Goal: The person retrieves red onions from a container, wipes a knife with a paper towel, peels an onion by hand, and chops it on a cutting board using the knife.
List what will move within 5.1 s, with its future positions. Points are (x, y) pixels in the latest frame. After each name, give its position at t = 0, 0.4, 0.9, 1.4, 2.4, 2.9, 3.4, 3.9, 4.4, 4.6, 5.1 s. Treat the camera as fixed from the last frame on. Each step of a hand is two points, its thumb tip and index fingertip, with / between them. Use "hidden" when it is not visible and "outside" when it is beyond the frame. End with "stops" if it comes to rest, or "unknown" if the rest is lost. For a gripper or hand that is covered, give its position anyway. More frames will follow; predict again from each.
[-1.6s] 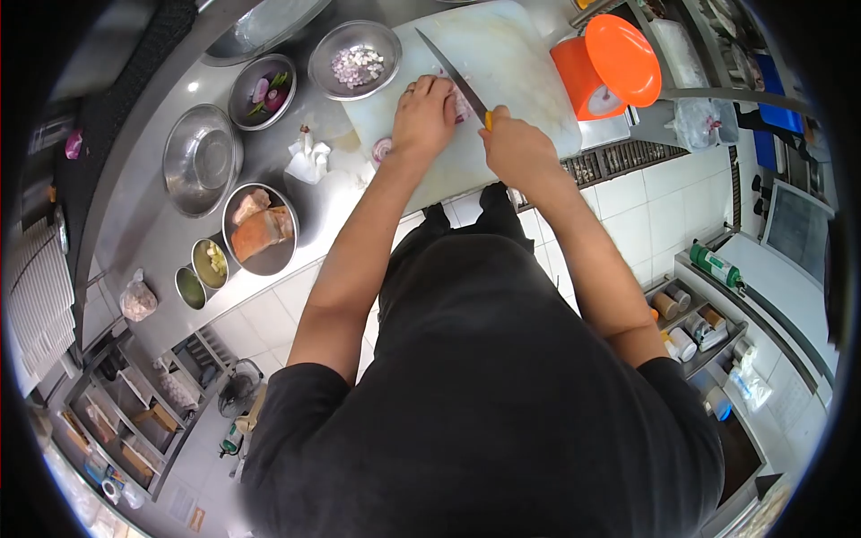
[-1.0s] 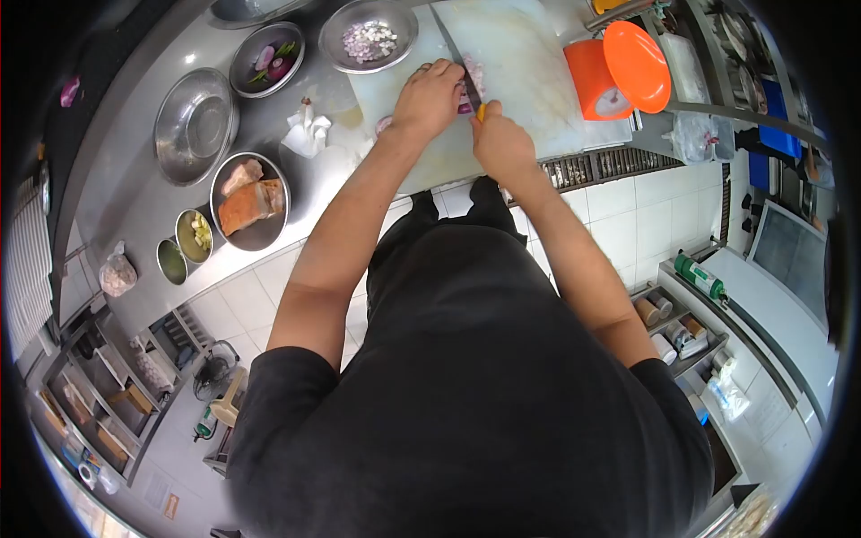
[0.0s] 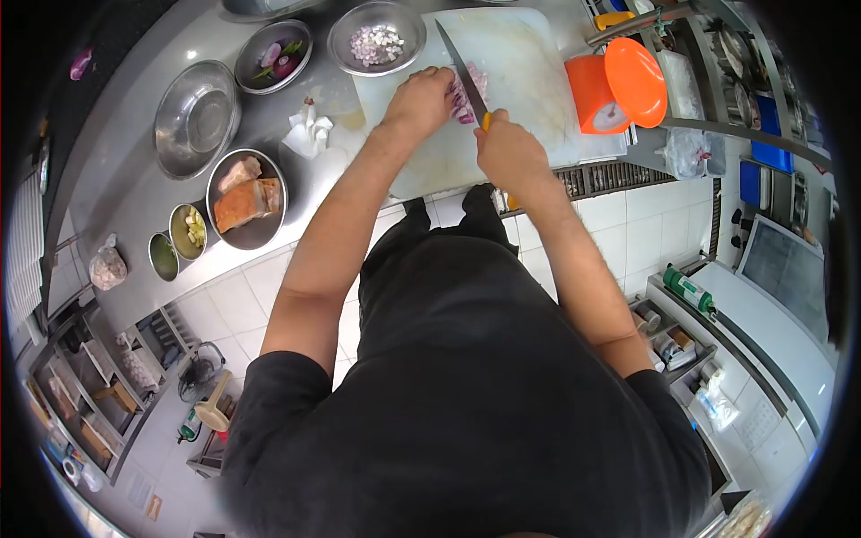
yellow-handled chef's knife: (475, 100) (477, 93) (488, 126) (470, 112) (477, 107) (497, 116) (475, 109) (470, 106) (484, 102) (491, 102) (478, 106)
left hand: (449, 96)/(450, 84) (451, 100)/(454, 88) (444, 103)/(443, 93) (445, 106)/(446, 99) (444, 116)/(443, 103) (464, 113)/(465, 103) (458, 118)/(457, 111) (459, 118)/(458, 110) (457, 129)/(462, 116) (464, 127)/(466, 118) (455, 105)/(449, 83)
right hand: (479, 132)/(497, 128) (482, 123)/(500, 121) (501, 162)/(519, 157) (478, 145)/(495, 137) (492, 136)/(509, 127) (515, 146)/(531, 137) (496, 139)/(509, 131) (491, 136)/(503, 126) (502, 135)/(517, 124) (503, 138)/(520, 129) (491, 143)/(509, 136)

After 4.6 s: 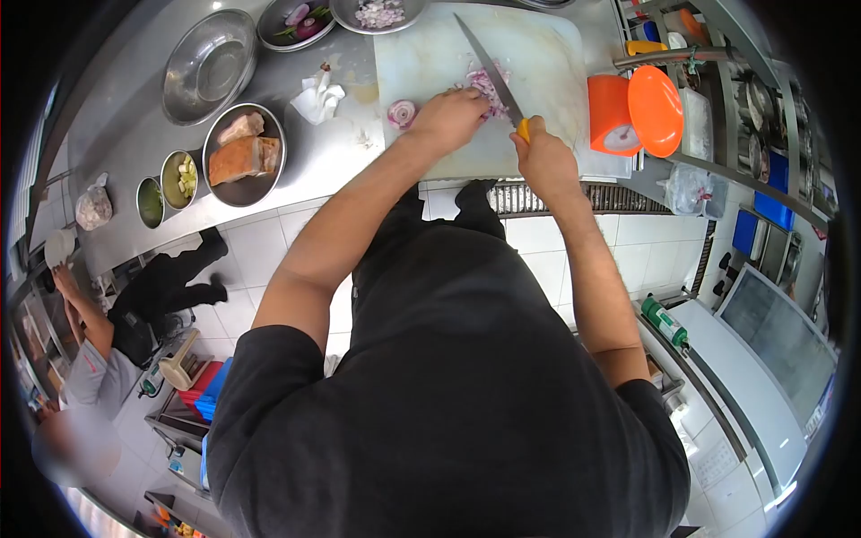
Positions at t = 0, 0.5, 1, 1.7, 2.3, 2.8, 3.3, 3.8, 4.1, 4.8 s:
yellow-handled chef's knife: (509, 101) (496, 101) (490, 89) (487, 75) (497, 95) (479, 95) (478, 87) (500, 89) (505, 85) (496, 89)
left hand: (477, 120)/(480, 111) (472, 97)/(471, 74) (465, 85)/(465, 72) (477, 98)/(476, 92) (465, 84)/(466, 65) (453, 94)/(459, 80) (462, 96)/(457, 86) (467, 94)/(468, 76) (471, 87)/(475, 63) (436, 117)/(451, 102)
right hand: (514, 138)/(533, 133) (501, 141)/(520, 137) (498, 130)/(515, 124) (487, 113)/(497, 106) (513, 135)/(518, 127) (484, 137)/(489, 131) (487, 126)/(494, 121) (520, 133)/(526, 124) (520, 121)/(533, 114) (517, 130)/(519, 122)

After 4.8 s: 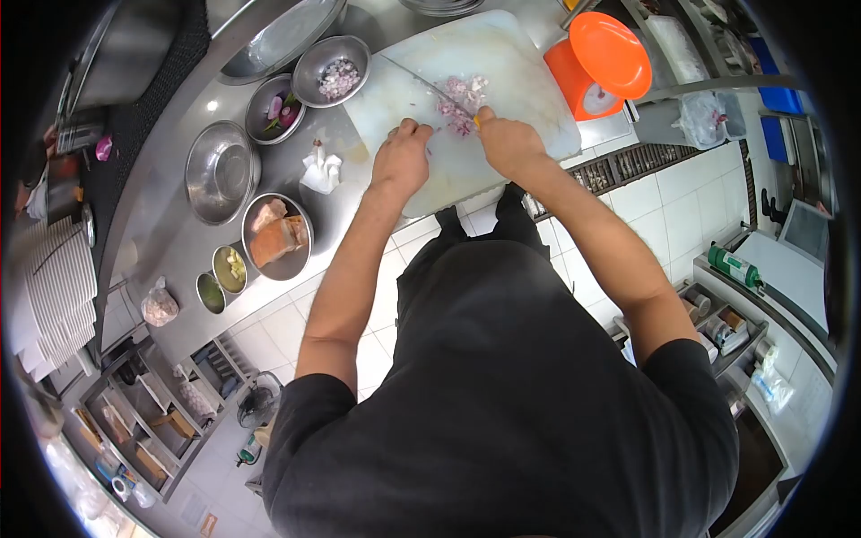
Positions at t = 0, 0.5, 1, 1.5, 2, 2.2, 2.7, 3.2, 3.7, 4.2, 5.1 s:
yellow-handled chef's knife: (457, 106) (460, 111) (458, 120) (483, 110) (504, 141) (516, 134) (488, 134) (552, 146) (515, 145) (506, 155) (454, 149)
chopped red onion: (460, 105) (460, 105) (460, 105) (464, 112) (463, 108) (462, 102) (471, 103) (467, 102) (464, 106) (468, 111) (435, 101)
left hand: (419, 152)/(427, 134) (445, 130)/(444, 125) (438, 149)/(435, 144) (487, 127)/(451, 89) (453, 89)/(417, 60) (445, 97)/(424, 70) (510, 124)/(472, 65) (442, 84)/(408, 68) (459, 88)/(428, 65) (490, 109)/(471, 77) (445, 93)/(446, 85)
right hand: (492, 135)/(492, 127) (487, 139)/(494, 130) (480, 152)/(490, 145) (488, 150)/(497, 153) (522, 187)/(523, 185) (534, 177)/(549, 164) (513, 171)/(527, 155) (568, 197)/(581, 190) (527, 185)/(540, 180) (514, 194)/(517, 211) (462, 189)/(472, 196)

